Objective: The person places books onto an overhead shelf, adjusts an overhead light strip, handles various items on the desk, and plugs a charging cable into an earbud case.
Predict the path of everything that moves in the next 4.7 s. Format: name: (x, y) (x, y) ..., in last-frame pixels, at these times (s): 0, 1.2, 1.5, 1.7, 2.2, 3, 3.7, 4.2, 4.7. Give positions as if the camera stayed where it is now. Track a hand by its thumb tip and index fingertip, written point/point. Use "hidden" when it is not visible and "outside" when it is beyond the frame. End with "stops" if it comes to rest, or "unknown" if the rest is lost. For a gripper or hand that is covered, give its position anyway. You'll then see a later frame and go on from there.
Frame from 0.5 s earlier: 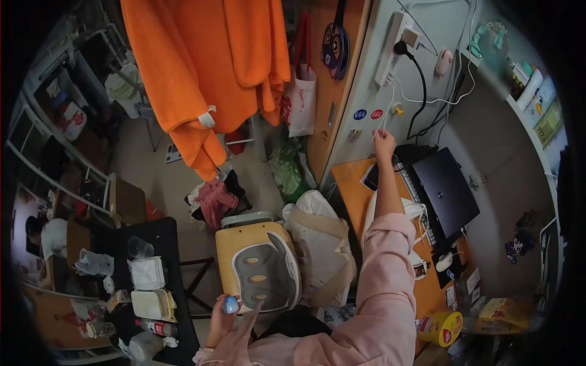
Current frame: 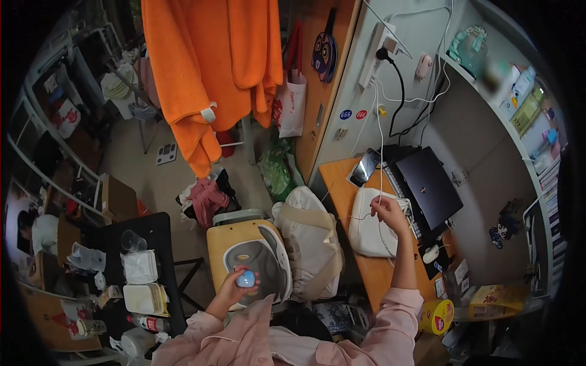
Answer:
blue earbud case: (245, 279) (177, 302) (185, 301) (198, 304) (230, 305) (218, 302) (230, 300) (263, 269) (349, 230)
white charging cable: (382, 160) (267, 233) (265, 248) (269, 242) (296, 233) (271, 248) (297, 223) (324, 194) (349, 188)
left hand: (241, 270)/(246, 268) (182, 301)/(176, 291) (193, 305)/(183, 289) (206, 310)/(197, 294) (234, 311)/(234, 294) (220, 308)/(223, 289) (233, 302)/(236, 285) (264, 269)/(268, 257) (348, 239)/(350, 220)
right hand: (372, 204)/(372, 207) (217, 296)/(217, 301) (218, 305)/(217, 309) (225, 300)/(223, 301) (245, 301)/(243, 299) (226, 297)/(225, 294) (241, 295)/(242, 294) (292, 271)/(289, 265) (382, 283)/(383, 284)

